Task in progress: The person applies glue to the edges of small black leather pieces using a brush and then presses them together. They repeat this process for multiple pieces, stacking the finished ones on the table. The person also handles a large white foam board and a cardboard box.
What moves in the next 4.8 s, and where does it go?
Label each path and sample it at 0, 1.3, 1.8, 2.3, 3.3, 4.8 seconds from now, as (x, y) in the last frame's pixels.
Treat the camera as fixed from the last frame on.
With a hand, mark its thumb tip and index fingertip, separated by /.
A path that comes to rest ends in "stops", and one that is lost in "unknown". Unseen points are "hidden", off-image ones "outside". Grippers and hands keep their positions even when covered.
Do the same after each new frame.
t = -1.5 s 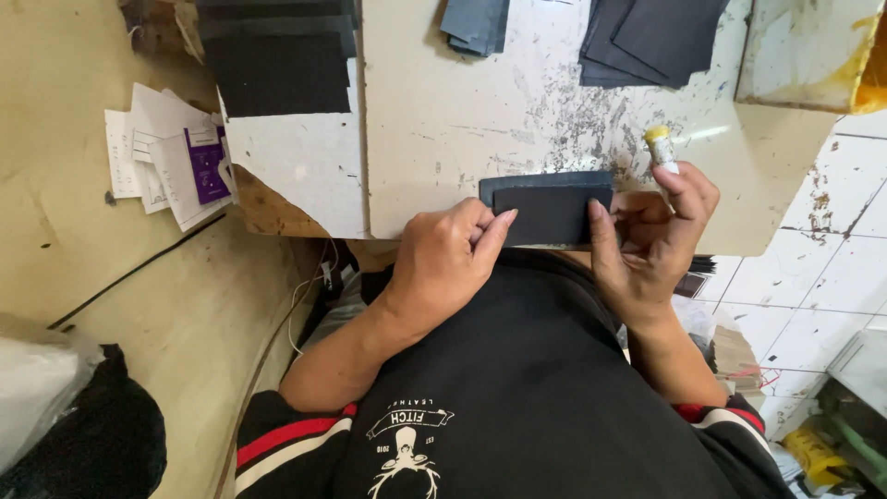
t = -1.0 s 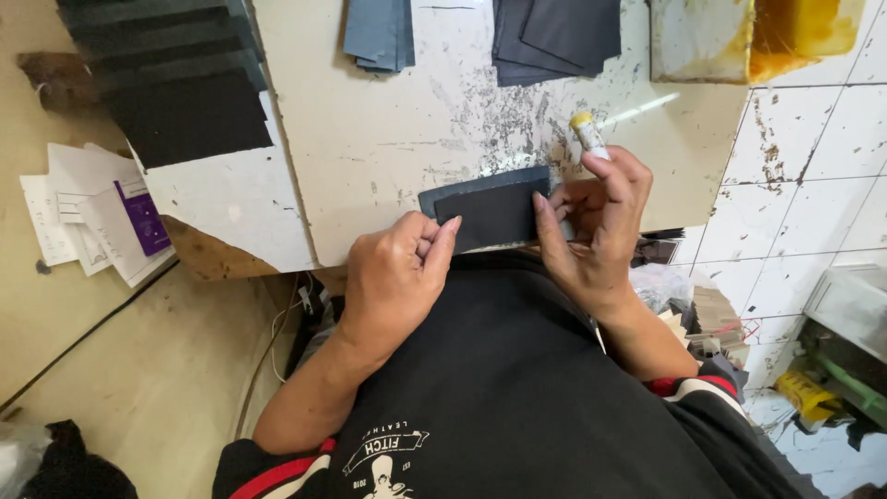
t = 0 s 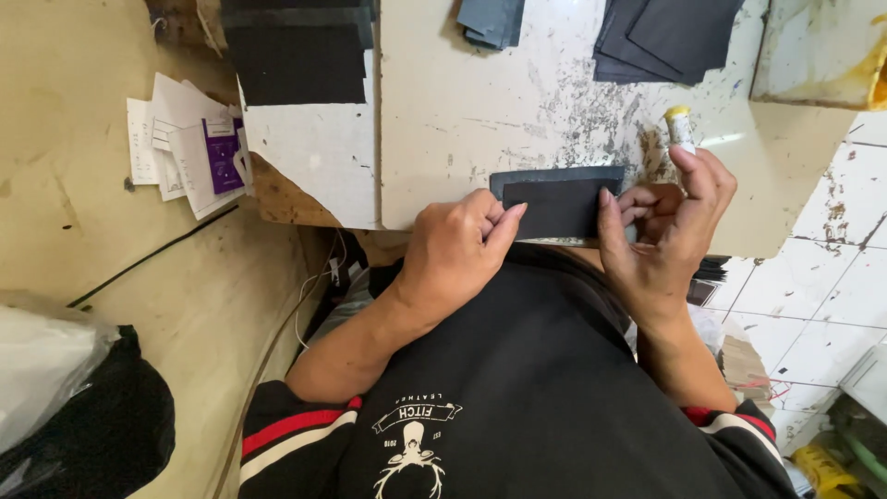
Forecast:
black leather piece with grey edge strip: (557, 202) (567, 217) (567, 216) (568, 204) (568, 206) (532, 169)
small glue brush: (681, 133) (718, 134) (712, 120) (777, 134) outside (583, 112)
left hand: (514, 211)/(490, 235) (533, 248)/(527, 203) (530, 248)/(527, 201) (531, 236)/(517, 199) (518, 215)/(529, 194) (537, 166)/(540, 110)
right hand: (609, 190)/(676, 144) (610, 200)/(710, 150) (589, 185)/(699, 136) (679, 177)/(762, 141) outside (597, 104)/(591, 88)

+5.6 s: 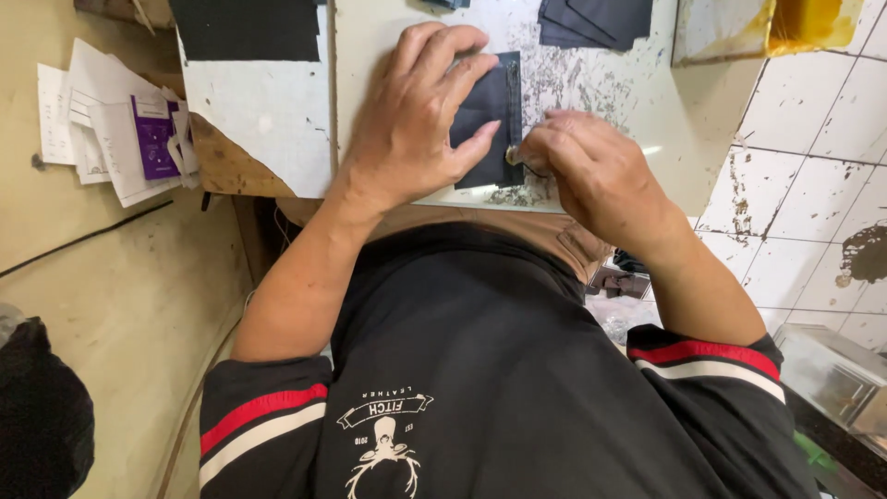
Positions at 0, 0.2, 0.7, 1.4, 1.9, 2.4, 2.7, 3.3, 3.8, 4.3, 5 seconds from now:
black leather piece with grey edge strip: (485, 121) (483, 120) (483, 113) (491, 111) (487, 118) (549, 124) (540, 134) (476, 119) stops
small glue brush: (521, 154) (519, 179) (536, 55) (554, 183) (572, 64) (622, 79) (612, 70) (571, 81) (520, 73) (513, 66) (505, 181)
left hand: (492, 121)/(493, 60) (491, 121)/(492, 57) (489, 116)/(490, 47) (496, 110)/(499, 50) (492, 117)/(495, 41) (604, 173)/(602, 165) (529, 106)/(513, 111) (484, 118)/(489, 57) (482, 124)/(486, 55) (481, 131)/(483, 57) (481, 133)/(484, 61)
right hand: (540, 157)/(530, 140) (535, 189)/(527, 177) (559, 55)/(547, 36) (568, 177)/(564, 173) (584, 65)/(590, 56) (622, 86)/(633, 72) (610, 83)/(633, 58) (582, 83)/(579, 68) (555, 84)/(525, 59) (534, 67)/(515, 49) (526, 188)/(507, 174)

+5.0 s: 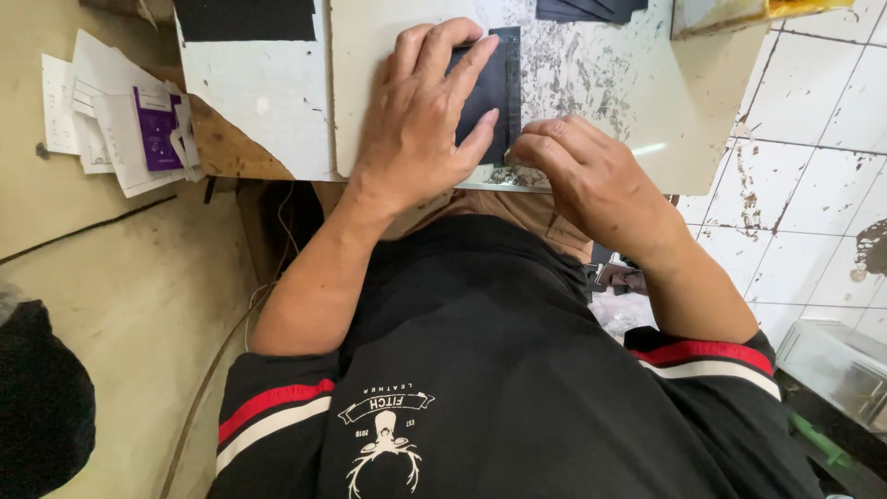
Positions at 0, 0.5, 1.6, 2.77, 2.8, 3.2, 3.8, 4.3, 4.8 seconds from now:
black leather piece with grey edge strip: (485, 97) (485, 99) (442, 35) outside outside outside hidden hidden hidden
small glue brush: (516, 158) (525, 164) (639, 12) (608, 14) (607, 12) (608, 16) (862, 71) outside outside
square tub of yellow glue: (755, 15) (755, 15) (755, 15) (755, 15) (755, 15) (755, 15) (755, 15) outside (836, 17)
left hand: (491, 110)/(492, 35) (490, 110)/(495, 35) outside outside outside outside (607, 29)/(601, 56) (639, 90)/(656, 18) outside
right hand: (537, 164)/(518, 149) (544, 165)/(531, 154) (629, 71)/(635, 31) (583, 90)/(599, 42) (583, 90)/(599, 42) (581, 95)/(599, 48) (749, 114)/(830, 87) (726, 13)/outside (763, 69)/outside

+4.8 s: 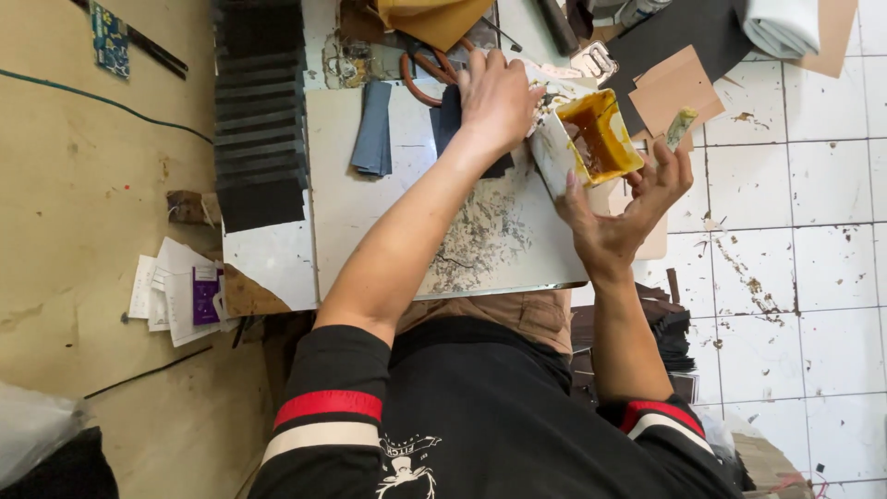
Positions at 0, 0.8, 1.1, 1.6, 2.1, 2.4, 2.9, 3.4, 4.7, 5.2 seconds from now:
small glue brush: (678, 130) (716, 164) (680, 138) (739, 143) (590, 173) (678, 150) (711, 95) (688, 96) (383, 160) (316, 62)
square tub of yellow glue: (588, 146) (622, 173) (596, 151) (596, 154) hidden hidden hidden (573, 169) (560, 157) (560, 157)
glue-stained white paper sheet: (547, 91) (543, 77) (559, 69) (654, 122) (584, 132) (593, 146) (585, 144) (583, 136) stops
left hand: (538, 88)/(515, 80) (503, 47)/(501, 52) (503, 61)/(499, 43) (598, 87)/(624, 61) (545, 106)/(556, 85) (592, 108)/(589, 63) (598, 161)/(557, 79) (576, 200)/(571, 111) (407, 188)/(404, 180) (331, 96)/(326, 91)
right hand: (572, 178)/(653, 142) (606, 201)/(690, 176) (558, 188)/(662, 149) (711, 151)/(715, 150) (589, 184)/(594, 182) (645, 177)/(654, 165) (640, 143)/(690, 107) (614, 147)/(668, 108) (402, 213)/(386, 179) (391, 218)/(384, 178)

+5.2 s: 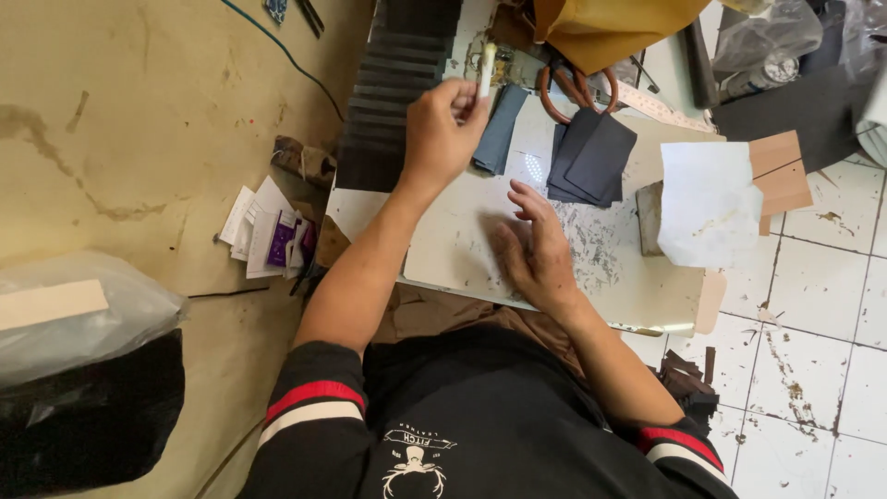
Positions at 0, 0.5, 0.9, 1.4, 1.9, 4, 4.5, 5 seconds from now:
small glue brush: (486, 71) (507, 22) (507, 25) (519, 21) stops
square tub of yellow glue: (669, 219) (669, 219) (669, 219) (669, 219) (692, 263) hidden hidden hidden
stack of black leather rectangles: (590, 158) (590, 158) (590, 158) (590, 158) (590, 158) (590, 158) (604, 157) (617, 160)
left hand: (484, 104)/(481, 98) (507, 43)/(498, 41) (508, 50)/(497, 50) (544, 115)/(545, 118) (600, 227)/(606, 230) (647, 198)/(636, 207) (580, 152)/(567, 136) (586, 160)/(589, 144)
right hand: (500, 232)/(512, 193) (510, 222)/(521, 192) (506, 223)/(516, 193) (567, 280)/(607, 272) (652, 249)/(795, 257) (745, 2)/(752, 5) (588, 163)/(627, 125) (594, 169)/(659, 102)

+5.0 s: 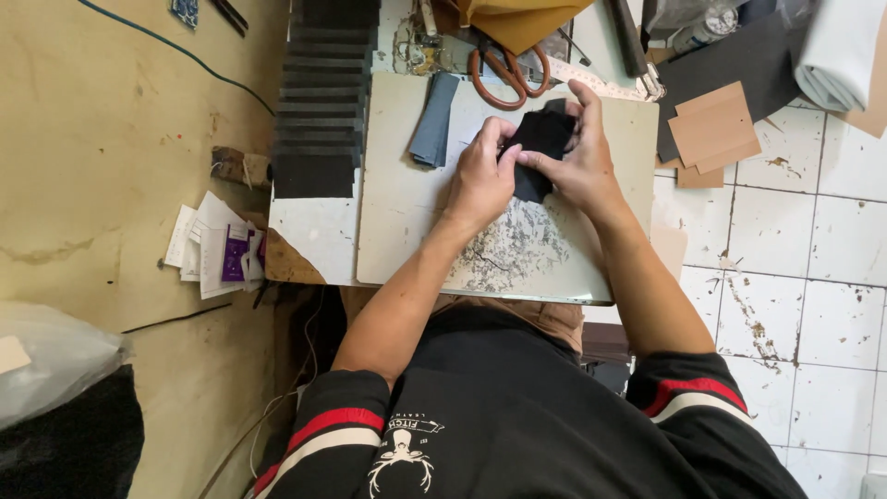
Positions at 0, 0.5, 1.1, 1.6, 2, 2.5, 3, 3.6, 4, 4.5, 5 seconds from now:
stack of black leather rectangles: (538, 150) (540, 145) (569, 165) (564, 195) (566, 221) (638, 269) (695, 333) (641, 360) (594, 358) (590, 360) (571, 350)
stack of blue-grey strips: (434, 121) (427, 112) (438, 108) (507, 153) (576, 181) (676, 237) (749, 324) hidden hidden hidden hidden
left hand: (512, 152)/(511, 136) (437, 111)/(414, 99) (438, 118)/(416, 91) (512, 157)/(503, 127) (566, 203)/(577, 197) (665, 262)/(675, 263) (732, 345)/(737, 327) (686, 341)/(694, 326) (615, 309)/(627, 291) (608, 297)/(615, 282) (628, 302)/(636, 288)
right hand: (522, 159)/(571, 84) (540, 155)/(549, 87) (561, 167)/(572, 154) (557, 194)/(570, 184) (558, 223)/(584, 215) (638, 266)/(658, 262) (717, 336)/(731, 348) (658, 366)/(657, 365) (605, 358)/(604, 361) (601, 359)/(599, 363) (573, 363)/(569, 377)

